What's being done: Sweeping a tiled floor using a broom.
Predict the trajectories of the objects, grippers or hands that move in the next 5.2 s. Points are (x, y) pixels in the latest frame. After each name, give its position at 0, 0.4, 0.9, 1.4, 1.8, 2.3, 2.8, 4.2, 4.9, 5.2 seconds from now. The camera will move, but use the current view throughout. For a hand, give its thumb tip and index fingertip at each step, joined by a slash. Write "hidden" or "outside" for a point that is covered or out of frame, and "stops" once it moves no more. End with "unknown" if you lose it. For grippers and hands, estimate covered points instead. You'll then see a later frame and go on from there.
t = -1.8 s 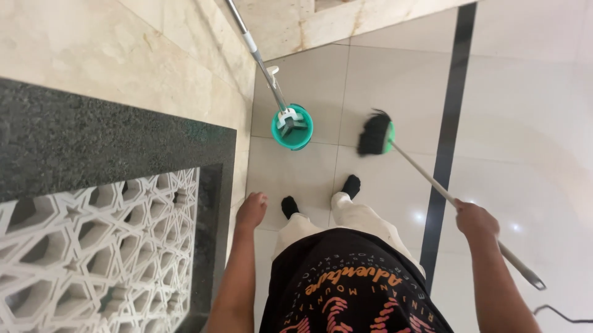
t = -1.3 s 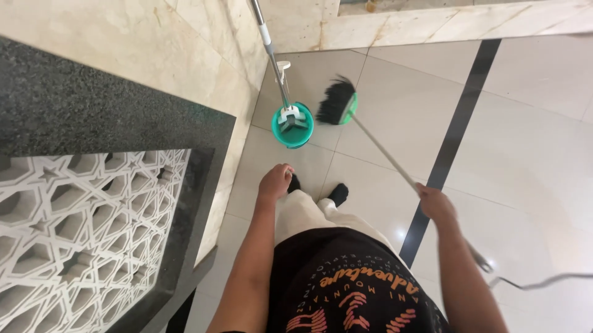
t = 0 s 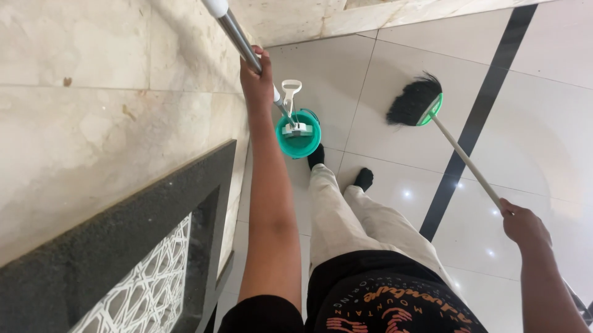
broom with green head and black bristles: (465, 159) (434, 154) (405, 162) (427, 176) (377, 175) (390, 170) (334, 159) (451, 105) (340, 76) (388, 89)
mop with silver and white handle: (262, 76) (263, 108) (268, 151) (259, 186) (238, 202) (247, 193) (218, 193) (231, 91) (218, 65) (222, 66)
teal plastic bucket: (298, 134) (294, 139) (290, 152) (285, 159) (289, 163) stops
left hand: (265, 53)/(260, 52) (274, 92)/(273, 89) (279, 139)/(283, 136) (270, 174)/(276, 172) (248, 189)/(253, 188) (256, 185)/(262, 187) (231, 185)/(230, 182) (252, 93)/(238, 92) (236, 59)/(220, 64) (239, 54)/(225, 56)
right hand: (505, 209)/(501, 200) (487, 202)/(479, 188) (447, 195)/(438, 182) (474, 210)/(462, 196) (416, 203)/(405, 190) (431, 207)/(424, 193) (371, 178)/(362, 169) (484, 144)/(480, 134) (379, 99)/(364, 88) (427, 123)/(416, 108)

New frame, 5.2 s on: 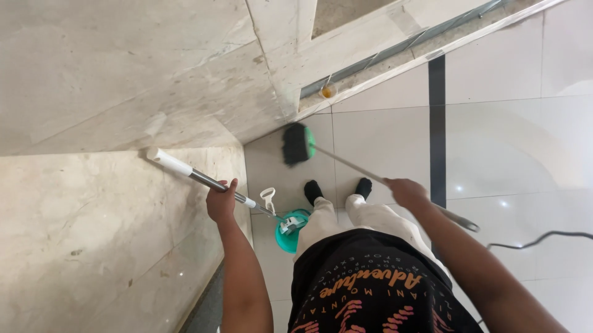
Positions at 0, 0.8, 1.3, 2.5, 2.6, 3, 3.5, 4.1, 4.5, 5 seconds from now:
broom with green head and black bristles: (357, 168) (401, 157) (501, 144) (545, 138) (537, 141) (452, 149) (561, 166) (480, 192) (523, 208) (511, 220)
left hand: (238, 181)/(228, 184) (259, 215)/(234, 219) (355, 203)/(343, 200) (368, 164)/(360, 163) (368, 163)/(360, 162) (379, 166)/(369, 163) (411, 204)/(401, 202) (426, 222)/(416, 221) (399, 259)/(391, 258) (393, 260)/(387, 259)
right hand: (395, 188)/(383, 177) (437, 175)/(427, 167) (534, 168)/(523, 162) (573, 167)/(563, 162) (580, 170)/(562, 157) (491, 167)/(477, 161) (592, 188)/(583, 191) (516, 209)/(503, 201) (562, 234)/(552, 224) (561, 251)/(548, 238)

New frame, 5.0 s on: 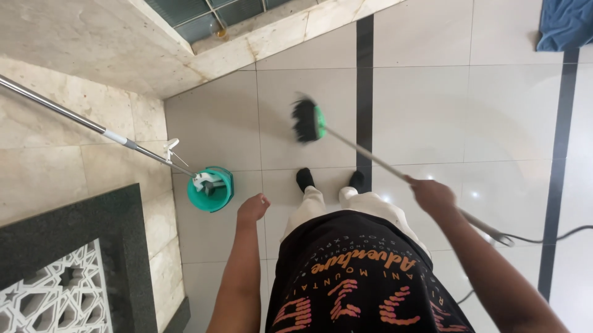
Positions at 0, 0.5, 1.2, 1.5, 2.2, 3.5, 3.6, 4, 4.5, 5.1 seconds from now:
broom with green head and black bristles: (375, 159) (377, 175) (408, 181) (402, 195) (516, 179) (537, 123) (519, 111) (457, 97) (542, 87) (479, 138)
left hand: (268, 202)/(265, 203) (288, 202)/(281, 201) (352, 215)/(346, 214) (338, 229)/(331, 227) (362, 182)/(354, 181) (379, 100)/(369, 101) (385, 100)/(375, 101) (408, 104)/(395, 107) (408, 132)/(399, 137) (389, 149)/(379, 150)
right hand: (413, 187)/(408, 176) (410, 199)/(403, 190) (442, 201)/(431, 190) (434, 207)/(421, 200) (539, 213)/(527, 199) (561, 158)/(550, 146) (544, 143)/(535, 137) (486, 115)/(475, 114) (581, 113)/(566, 101) (513, 156)/(499, 148)

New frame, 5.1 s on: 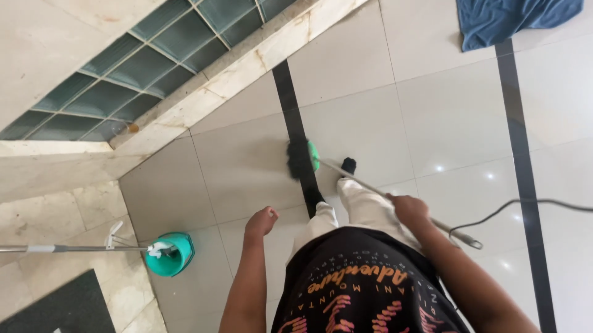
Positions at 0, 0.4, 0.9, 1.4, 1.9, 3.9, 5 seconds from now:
broom with green head and black bristles: (366, 185) (442, 170) (385, 126) (449, 111) (462, 86) (502, 27) (440, 19)
left hand: (278, 213)/(273, 214) (269, 224)/(265, 225) (300, 171)/(296, 173) (325, 145)/(317, 147) (336, 117)/(330, 119) unknown
right hand: (397, 201)/(388, 192) (461, 195)/(462, 195) (418, 150)/(406, 140) (477, 133)/(467, 126) (492, 114)/(484, 104) (532, 44)/(533, 51) (475, 36)/(470, 44)

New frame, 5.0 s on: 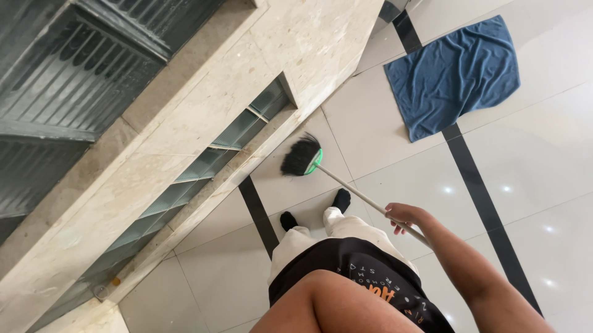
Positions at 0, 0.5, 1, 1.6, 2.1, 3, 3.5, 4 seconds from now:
broom with green head and black bristles: (357, 192) (346, 194) (415, 190) (341, 186) (377, 182) (371, 181) (481, 225) (398, 151)
right hand: (388, 213)/(388, 212) (367, 213)/(365, 208) (453, 216)/(452, 208) (368, 198)/(361, 190) (403, 206)/(399, 197) (394, 211)/(392, 202) (498, 255)/(493, 244) (413, 178)/(410, 174)

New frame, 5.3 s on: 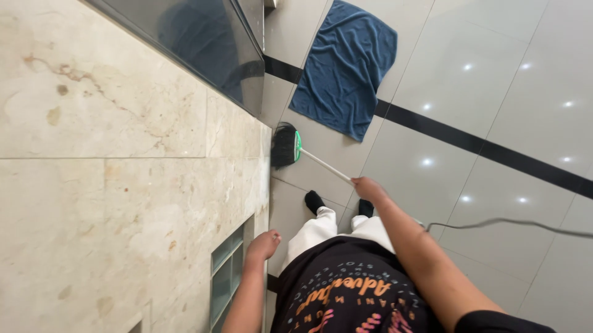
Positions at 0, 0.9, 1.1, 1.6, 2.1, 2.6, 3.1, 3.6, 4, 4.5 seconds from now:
broom with green head and black bristles: (329, 167) (471, 181) (437, 190) (443, 190) (451, 206) (434, 224) (512, 193) (460, 251) (507, 220) (465, 298)
left hand: (280, 237)/(278, 236) (341, 257)/(337, 255) (342, 272)/(338, 271) (349, 299)/(347, 297) (354, 320)/(352, 319) (365, 317)/(362, 316) (418, 310)/(414, 309) outside/(428, 332) outside outside
right hand: (353, 181)/(348, 177) (514, 201)/(494, 187) (476, 201)/(465, 194) (478, 199)/(468, 193) (503, 225)/(489, 211) (476, 233)/(465, 225) (561, 210)/(537, 195) (498, 253)/(485, 247) (544, 231)/(546, 229) (516, 303)/(503, 292)

